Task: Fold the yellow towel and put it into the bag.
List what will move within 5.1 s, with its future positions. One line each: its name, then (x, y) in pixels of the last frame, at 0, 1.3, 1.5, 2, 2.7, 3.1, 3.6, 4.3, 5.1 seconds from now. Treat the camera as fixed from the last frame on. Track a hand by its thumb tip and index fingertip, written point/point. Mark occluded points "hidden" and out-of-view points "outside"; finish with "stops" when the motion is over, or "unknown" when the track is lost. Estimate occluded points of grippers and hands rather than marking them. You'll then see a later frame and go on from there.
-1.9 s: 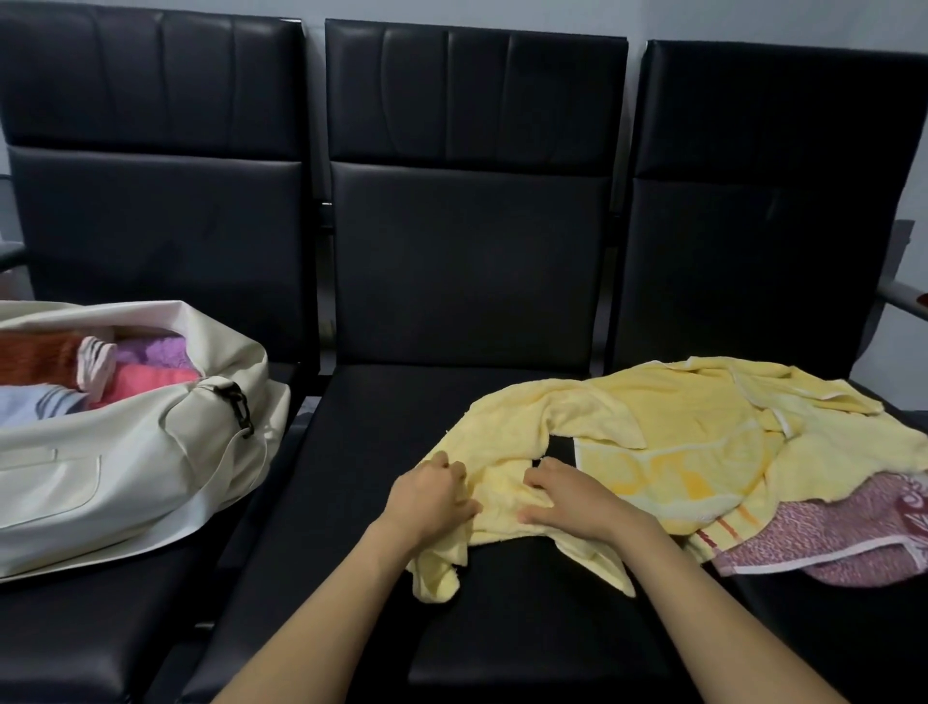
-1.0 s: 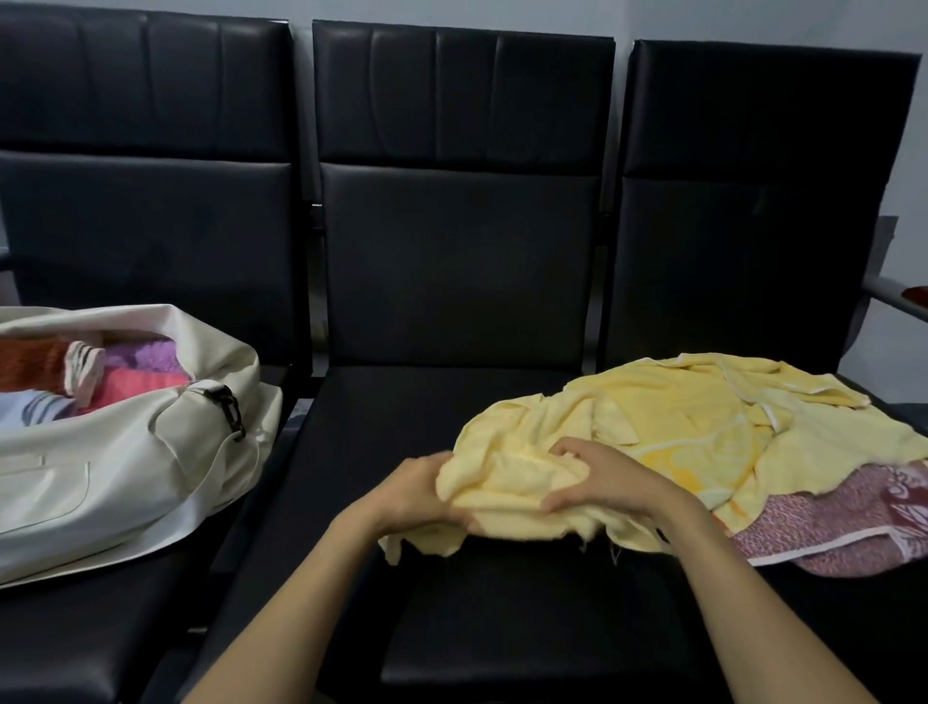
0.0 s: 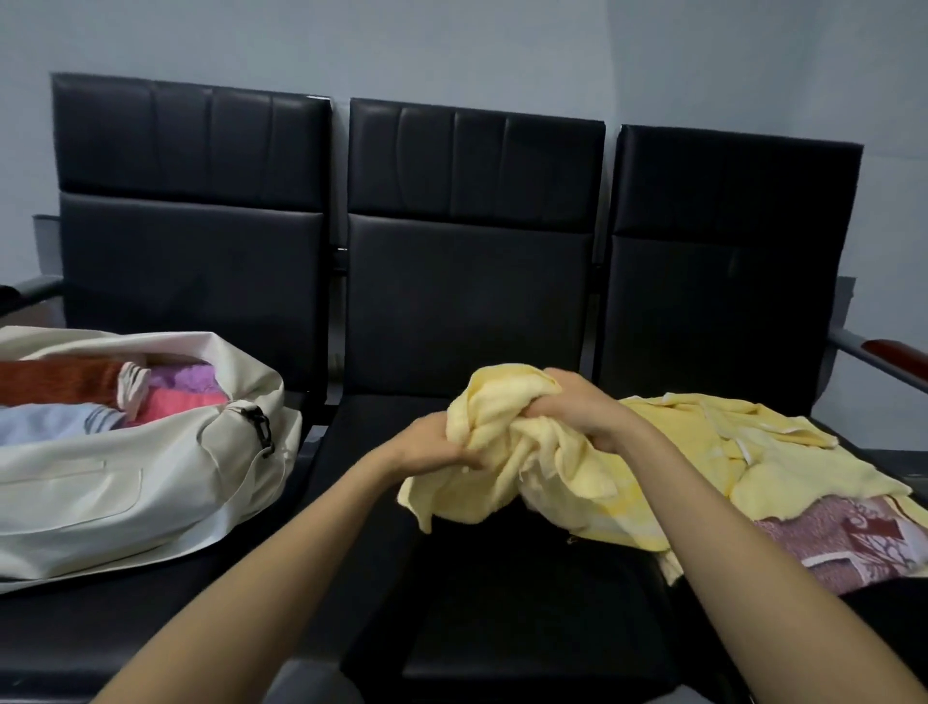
plain pale yellow towel: (505, 440) (470, 413) (475, 509) (466, 527) (467, 526) (448, 523) (446, 524) (446, 526) (486, 313)
left hand: (490, 462)/(488, 435) (415, 438)/(415, 418) (415, 528)/(409, 509) (411, 492)/(410, 495) (418, 460)/(418, 470) (372, 446)/(361, 463) (364, 436)/(363, 441) (367, 451)/(356, 448) (307, 187)/(271, 185)
right hand: (518, 417)/(518, 401) (534, 420)/(526, 404) (535, 514)/(528, 505) (503, 491)/(517, 505) (535, 480)/(536, 480) (535, 476)/(546, 478) (546, 445)/(546, 446) (556, 454)/(550, 455) (711, 192)/(688, 198)

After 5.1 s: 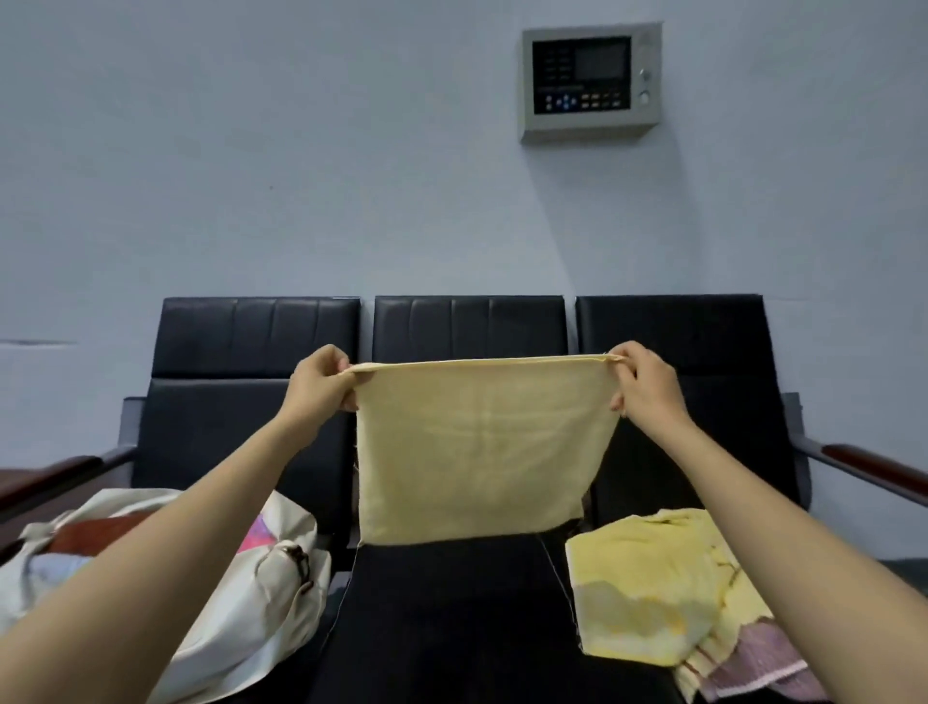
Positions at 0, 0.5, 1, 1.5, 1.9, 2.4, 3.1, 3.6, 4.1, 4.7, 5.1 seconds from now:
plain pale yellow towel: (481, 447) (488, 541) (478, 476) (473, 636) (471, 642) (474, 643) (474, 646) (473, 644) (471, 630) (464, 634) (481, 643)
left hand: (363, 375)/(343, 378) (354, 390)/(360, 393) (342, 437)/(357, 442) (350, 584)/(350, 596) (358, 591)/(360, 595) (377, 614)/(352, 611) (391, 605)/(386, 589) (390, 603)/(388, 596) (369, 576)/(368, 585) (387, 573)/(373, 577) (474, 576)/(471, 579)
right hand: (615, 358)/(604, 361) (620, 381)/(611, 383) (613, 430)/(598, 426) (597, 569)/(590, 570) (580, 576)/(574, 582) (561, 586)/(563, 566) (549, 591)/(536, 581) (548, 597)/(550, 587) (555, 566)/(553, 565) (474, 630)/(474, 599) (487, 612)/(475, 622)

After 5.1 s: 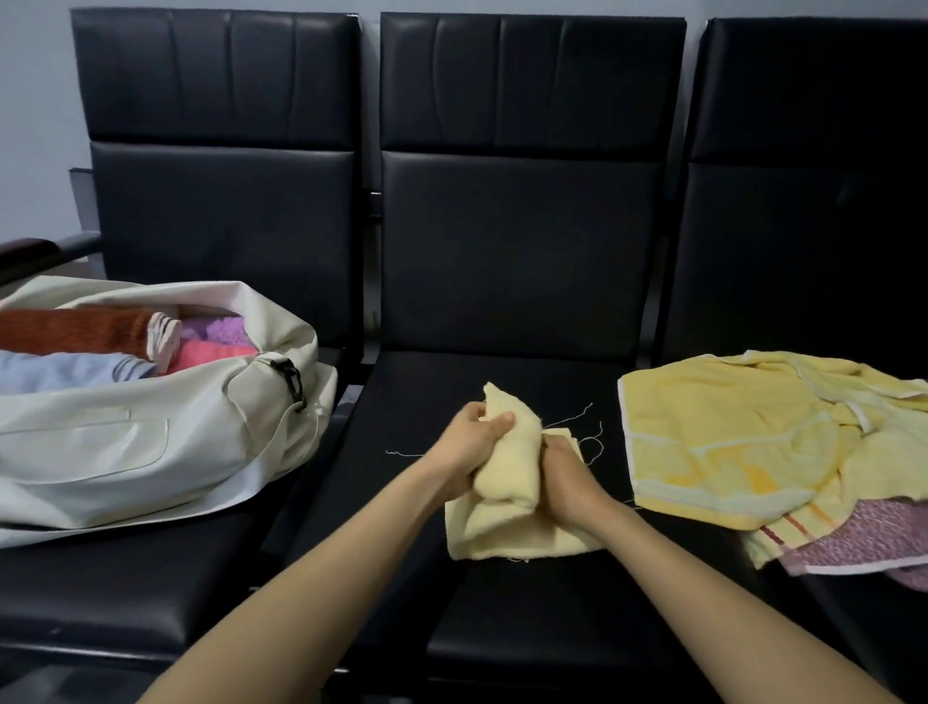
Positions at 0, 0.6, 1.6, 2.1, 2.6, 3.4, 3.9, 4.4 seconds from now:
plain pale yellow towel: (510, 486) (534, 496) (534, 488) (526, 491) (530, 479) (491, 427) (482, 411) (487, 423)
left hand: (508, 415)/(503, 416) (520, 470)/(529, 469) (490, 462)/(483, 449) (478, 469)/(439, 460) (523, 434)/(526, 439) (448, 382)/(413, 360) (452, 427)/(435, 354) (446, 436)/(442, 390)
right hand: (521, 454)/(504, 462) (541, 437)/(551, 443) (578, 455)/(574, 407) (557, 445)/(550, 419) (554, 432)/(551, 426) (536, 404)/(523, 376) (519, 433)/(523, 375) (540, 432)/(538, 400)

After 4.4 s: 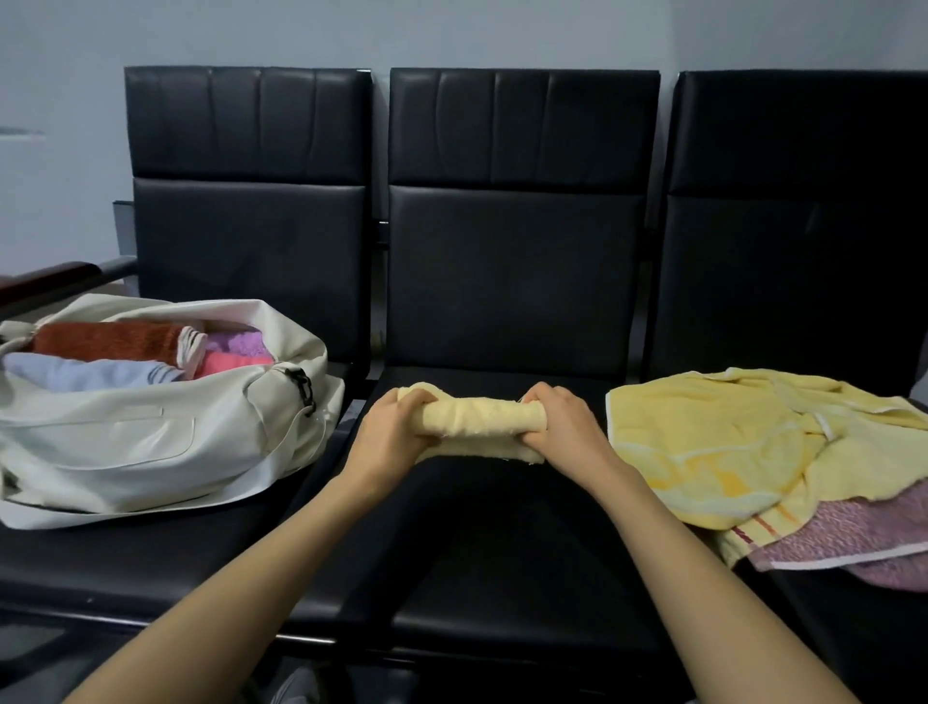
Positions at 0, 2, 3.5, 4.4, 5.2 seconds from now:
plain pale yellow towel: (476, 424) (244, 333) (240, 331) hidden (244, 336)
bright yellow patterned towel with white trim: (718, 443) (718, 443) (718, 443) (679, 470) (667, 432)
left hand: (438, 435)/(436, 394) (222, 340)/(199, 328) (258, 338)/(273, 333) (682, 476)/(668, 457) (596, 370)/(587, 384)
right hand: (523, 432)/(522, 404) (272, 322)/(277, 294) (339, 361)/(334, 353) (773, 445)/(786, 414) (692, 448)/(677, 427)

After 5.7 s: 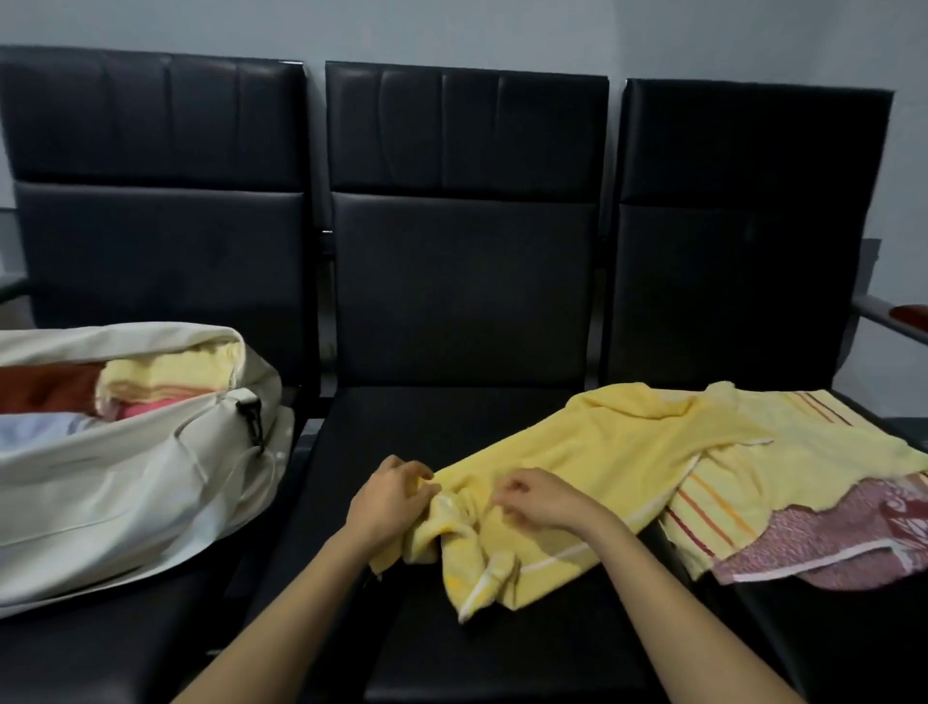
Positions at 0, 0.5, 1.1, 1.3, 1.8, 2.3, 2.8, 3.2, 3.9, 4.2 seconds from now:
bright yellow patterned towel with white trim: (566, 479) (519, 483) (463, 503) (460, 535) (465, 543) (450, 537) (453, 532) (452, 522) (472, 523) (457, 512)
left hand: (440, 478)/(436, 473) (439, 500)/(437, 450) (431, 474)/(429, 471) (412, 477)/(413, 479) (430, 474)/(426, 477) (408, 457)/(363, 450) (428, 478)/(419, 473) (443, 497)/(442, 480) (431, 576)/(430, 531) (439, 493)/(435, 505)
right hand: (489, 496)/(493, 503) (473, 486)/(464, 491) (475, 476)/(492, 499) (491, 490)/(507, 489) (524, 467)/(531, 470) (509, 483)/(515, 462) (511, 496)/(510, 499) (476, 522)/(475, 516) (467, 565)/(484, 564) (491, 519)/(490, 517)

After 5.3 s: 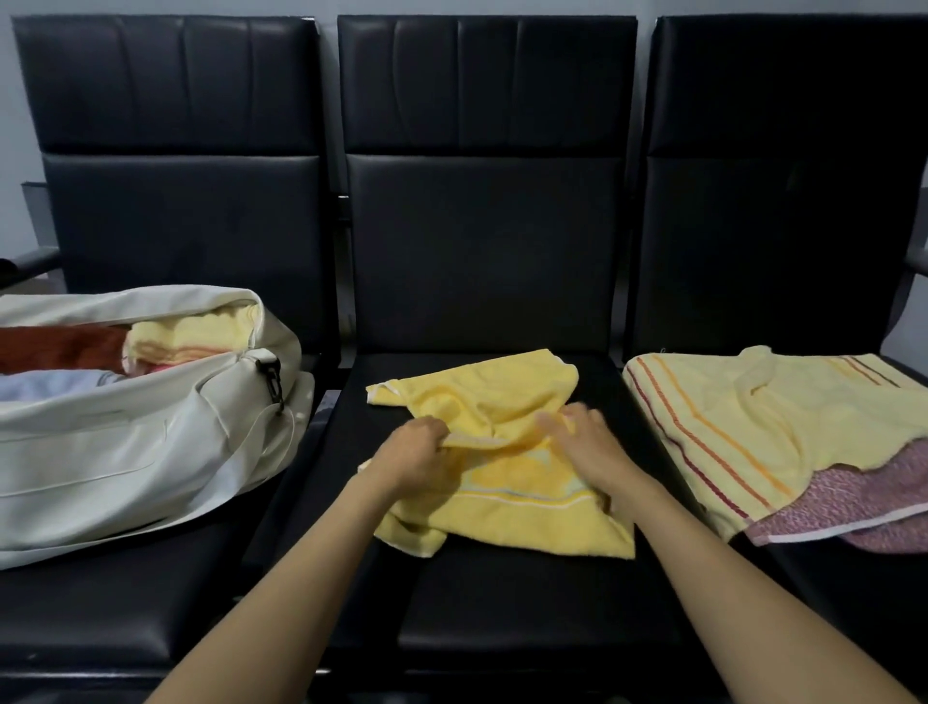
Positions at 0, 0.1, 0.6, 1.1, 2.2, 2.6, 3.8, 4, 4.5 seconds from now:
bright yellow patterned towel with white trim: (493, 457) (493, 456) (487, 495) (485, 446) (492, 479) (492, 413) (493, 275) (488, 308) (488, 499)
left hand: (438, 451)/(435, 457) (446, 462)/(438, 460) (381, 433)/(385, 429) (380, 335)/(379, 343) (394, 385)/(374, 378) (374, 292)/(358, 289) (291, 144)/(297, 155) (312, 248)/(316, 253) (357, 419)/(352, 428)
right hand: (538, 417)/(554, 415) (518, 461)/(529, 432) (571, 430)/(553, 416) (568, 334)/(570, 340) (566, 383)/(569, 382) (617, 300)/(617, 292) (708, 154)/(687, 164) (676, 237)/(656, 248) (621, 433)/(624, 431)

